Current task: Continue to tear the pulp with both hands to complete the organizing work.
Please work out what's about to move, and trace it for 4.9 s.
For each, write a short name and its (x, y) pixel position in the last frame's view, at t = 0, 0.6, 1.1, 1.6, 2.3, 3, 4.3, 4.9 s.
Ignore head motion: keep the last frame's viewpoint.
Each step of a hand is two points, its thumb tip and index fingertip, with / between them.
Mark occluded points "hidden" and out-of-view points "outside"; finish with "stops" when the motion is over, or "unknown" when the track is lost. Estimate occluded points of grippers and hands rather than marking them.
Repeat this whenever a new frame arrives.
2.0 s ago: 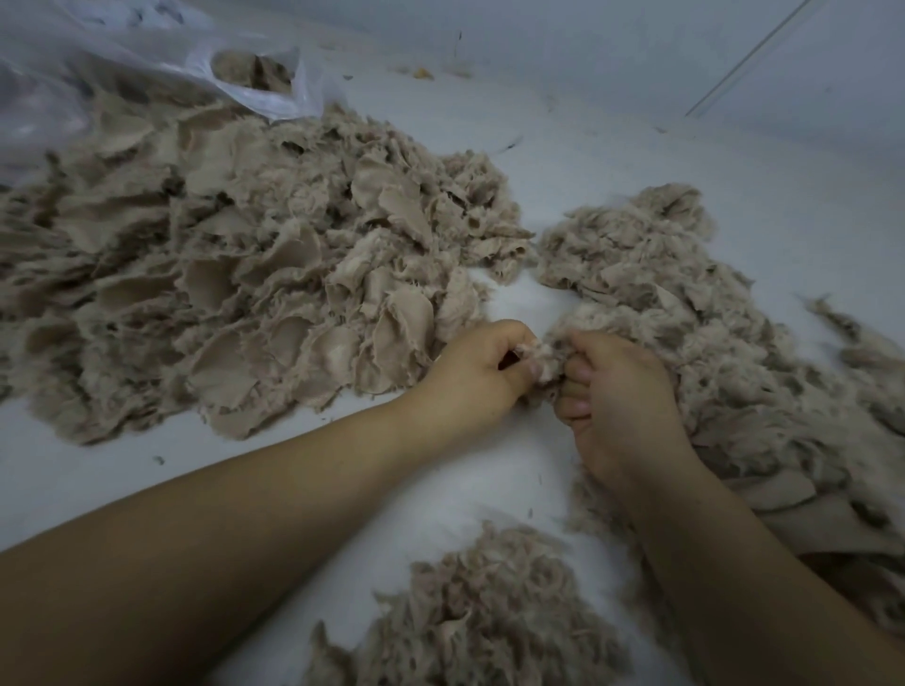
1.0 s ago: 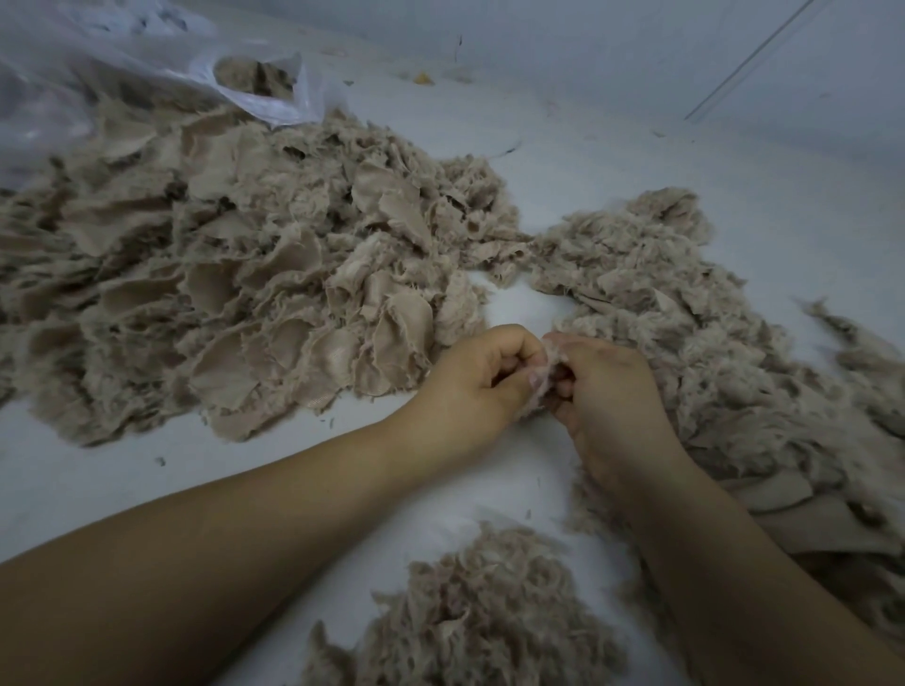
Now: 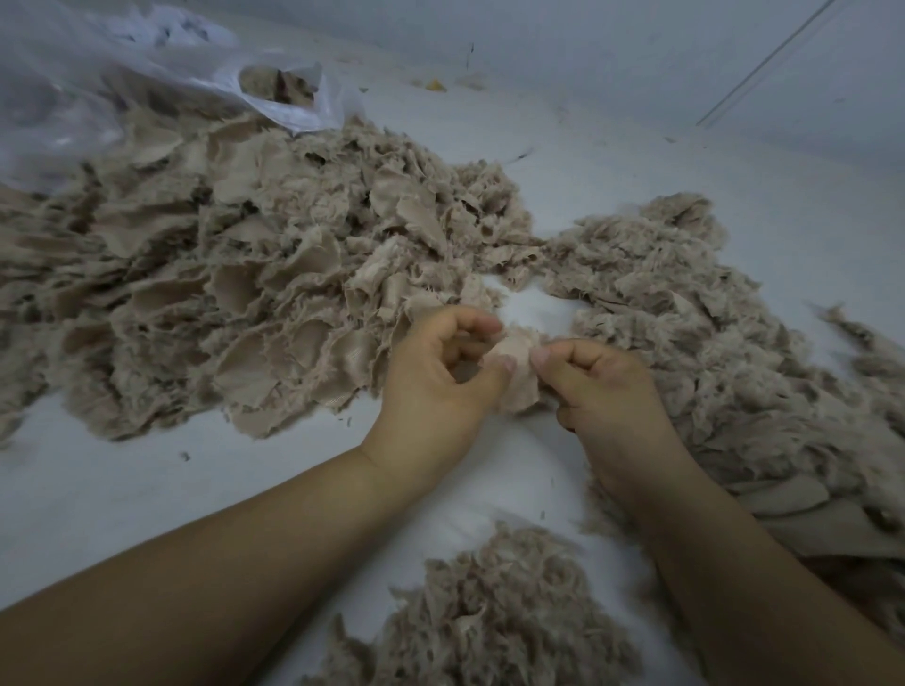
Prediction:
beige pulp piece: (515, 368) (520, 377) (468, 349) (418, 321) stops
beige pulp piece: hidden hidden hidden hidden (548, 374) (546, 366) (514, 363) (528, 388)
left hand: (507, 355)/(501, 330) (507, 357)/(503, 337) (437, 350)/(436, 354) (545, 350)/(549, 357) (513, 383)/(518, 393) (535, 368)/(538, 379) (517, 350)/(514, 353) (539, 376)/(510, 412)
right hand: (532, 350)/(526, 375) (541, 343)/(518, 368) (572, 349)/(547, 351) (581, 334)/(570, 350) (579, 339)/(579, 347) (567, 347)/(575, 357) (532, 335)/(529, 372) (544, 347)/(546, 367)

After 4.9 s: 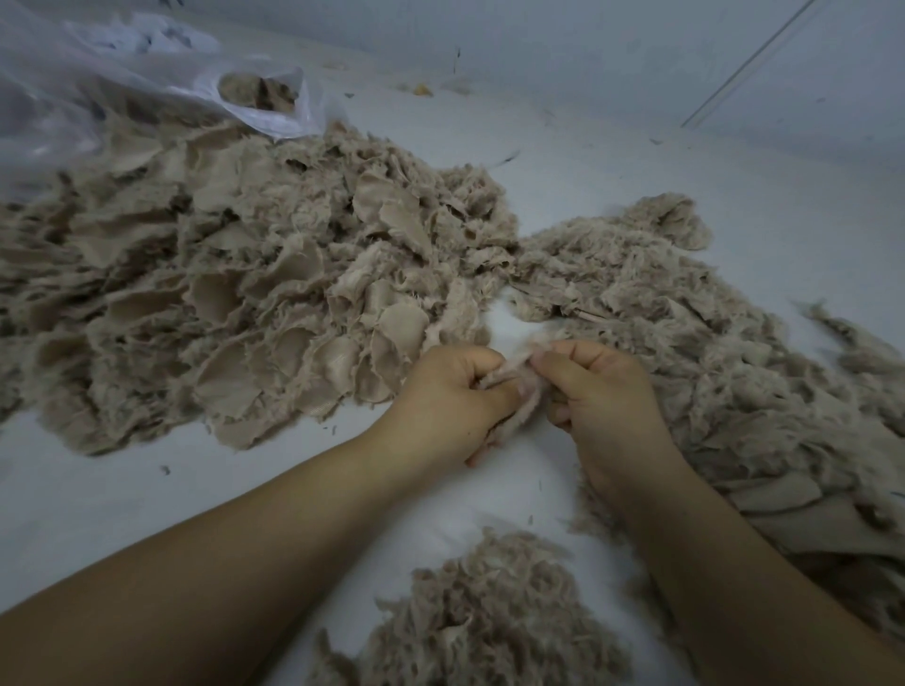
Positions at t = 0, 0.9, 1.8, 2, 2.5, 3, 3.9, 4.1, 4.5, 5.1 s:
beige pulp piece: (515, 392) (467, 350) (528, 361) (526, 361) (536, 377) (519, 384) hidden hidden hidden hidden
left hand: (525, 380)/(496, 416) (468, 325)/(462, 374) (507, 385)/(504, 425) (494, 435)/(504, 446) (513, 422)/(498, 429) (546, 404)/(493, 381) (546, 354)/(561, 336) (543, 365)/(549, 374) (517, 380)/(518, 388) (516, 379)/(528, 372)
right hand: (530, 350)/(531, 371) (513, 377)/(507, 424) (535, 348)/(546, 391) (534, 348)/(552, 395) (547, 351)/(572, 389) (519, 349)/(532, 399) (578, 341)/(555, 330) (570, 341)/(561, 340) (570, 346)/(566, 345) (557, 352)/(569, 355)

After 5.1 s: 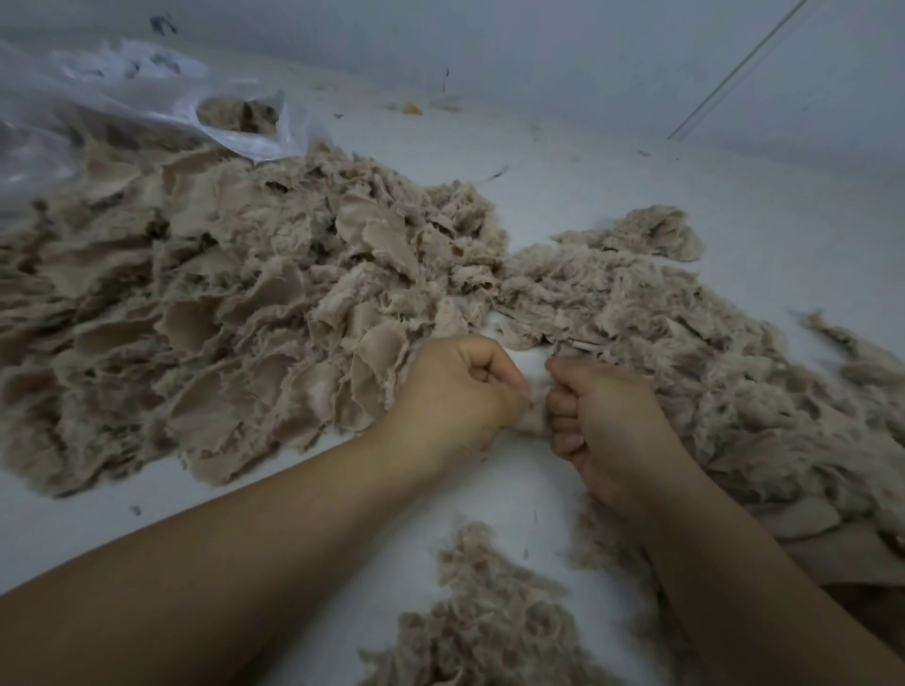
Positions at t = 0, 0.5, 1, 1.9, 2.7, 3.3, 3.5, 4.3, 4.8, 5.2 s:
beige pulp piece: (536, 406) (507, 394) (509, 390) hidden hidden hidden hidden hidden hidden hidden
beige pulp piece: hidden hidden hidden hidden hidden (499, 380) (519, 393) hidden hidden hidden
left hand: (506, 403)/(517, 396) (486, 396)/(498, 383) (479, 353)/(489, 391) (414, 368)/(418, 371) (559, 386)/(568, 370) (476, 349)/(493, 369) (504, 368)/(503, 376) (401, 358)/(412, 355) (551, 405)/(559, 382) (508, 368)/(512, 389)
right hand: (548, 372)/(561, 376) (515, 370)/(520, 392) (532, 352)/(523, 399) (557, 354)/(527, 366) (568, 351)/(541, 341) (515, 366)/(514, 396) (534, 352)/(516, 401) (568, 348)/(562, 384) (591, 348)/(587, 388) (565, 368)/(543, 365)

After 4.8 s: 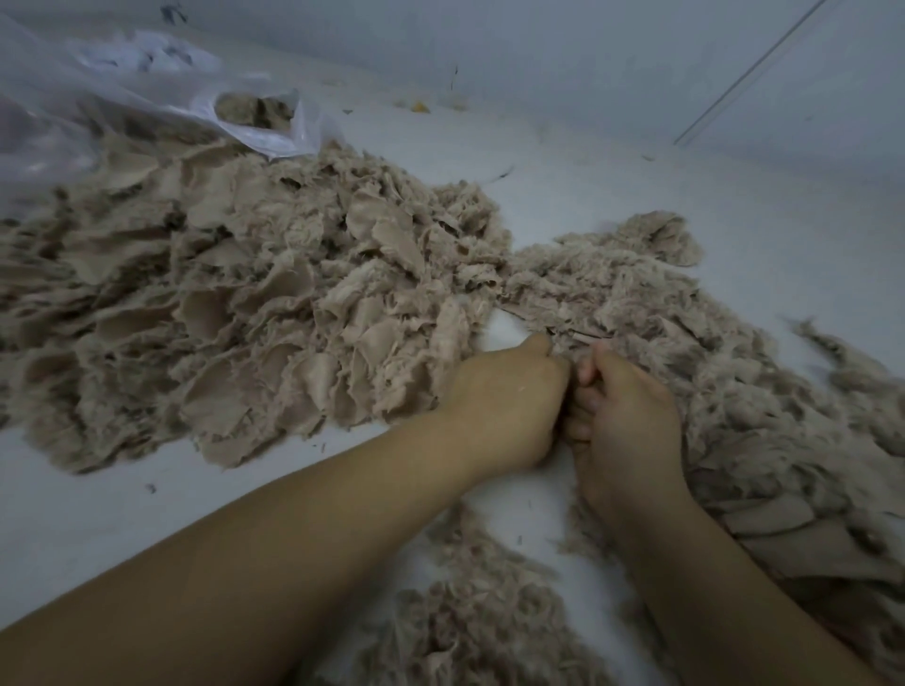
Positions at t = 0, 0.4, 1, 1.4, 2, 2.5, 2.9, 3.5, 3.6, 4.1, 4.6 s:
beige pulp piece: hidden (532, 381) (528, 394) (535, 389) (535, 389) (517, 371) (532, 372) (526, 386) (521, 380) (530, 382) (540, 372)
left hand: (550, 400)/(558, 378) (510, 363)/(513, 383) (526, 402)/(533, 383) (554, 396)/(535, 401) (530, 377)/(536, 376) (509, 356)/(510, 342) (520, 385)/(524, 374) (479, 377)/(510, 382) (496, 355)/(504, 356) (502, 354)/(507, 373) (509, 376)/(488, 376)
right hand: (590, 347)/(585, 384) (565, 365)/(544, 362) (552, 372)/(524, 375) (547, 373)/(527, 373) (550, 362)/(542, 376) (537, 386)/(532, 387) (535, 351)/(546, 398) (553, 358)/(571, 379) (552, 357)/(568, 375) (538, 355)/(526, 381) (558, 347)/(544, 374)

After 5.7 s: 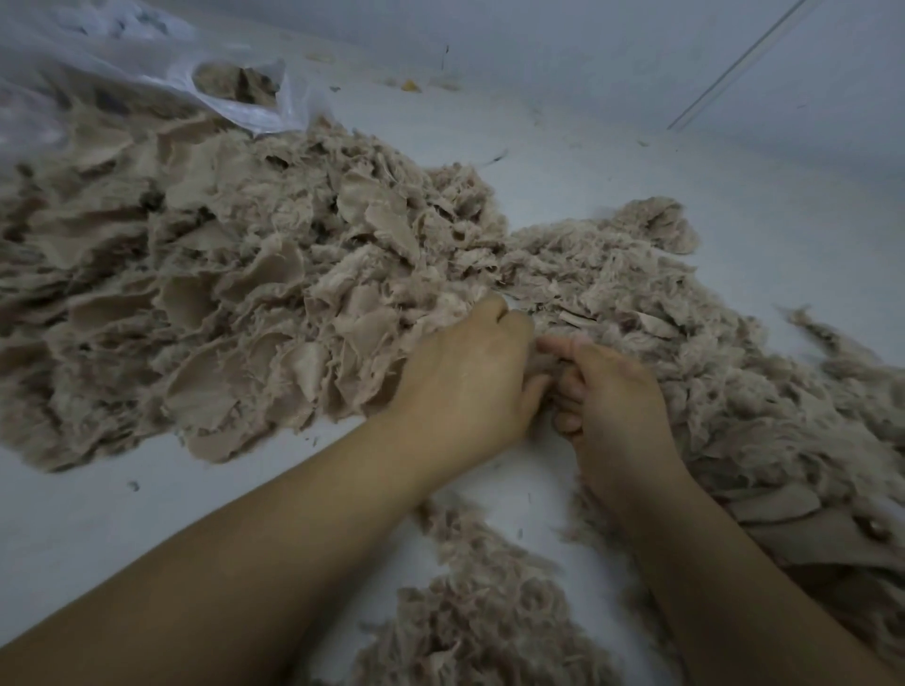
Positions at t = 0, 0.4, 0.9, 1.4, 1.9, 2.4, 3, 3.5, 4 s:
beige pulp piece: hidden (538, 367) (520, 362) (517, 371) (513, 354) (550, 360) (516, 364) (457, 325) hidden
left hand: (535, 365)/(517, 336) (521, 346)/(535, 361) (516, 340)/(512, 347) (503, 331)/(507, 343) (487, 321)/(492, 333) (519, 376)/(518, 387) (501, 346)/(496, 366) (436, 321)/(444, 309) (547, 374)/(529, 358)
right hand: (575, 338)/(535, 341) (554, 368)/(546, 373) (535, 363)/(519, 371) (537, 345)/(559, 380) (540, 315)/(527, 379) (560, 342)/(556, 369) (535, 348)/(525, 383) (546, 358)/(540, 369) (561, 347)/(549, 355)

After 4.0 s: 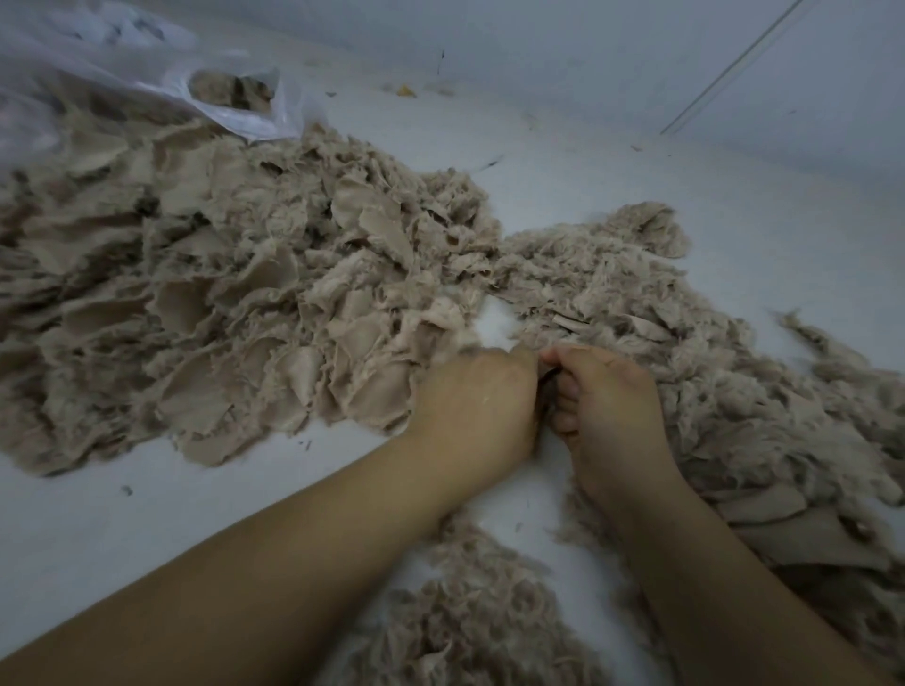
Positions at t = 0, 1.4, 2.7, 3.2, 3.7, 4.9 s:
beige pulp piece: hidden (536, 377) (539, 410) (523, 407) (518, 389) (497, 369)
left hand: (538, 378)/(521, 361) (521, 349)/(522, 368) (554, 408)/(529, 375) (521, 369)/(537, 369) (511, 364)/(535, 355) (512, 338)/(504, 366)
right hand: (553, 351)/(540, 358) (539, 349)/(518, 358) (539, 352)/(511, 353) (537, 348)/(508, 372) (551, 336)/(546, 375) (513, 352)/(524, 395)

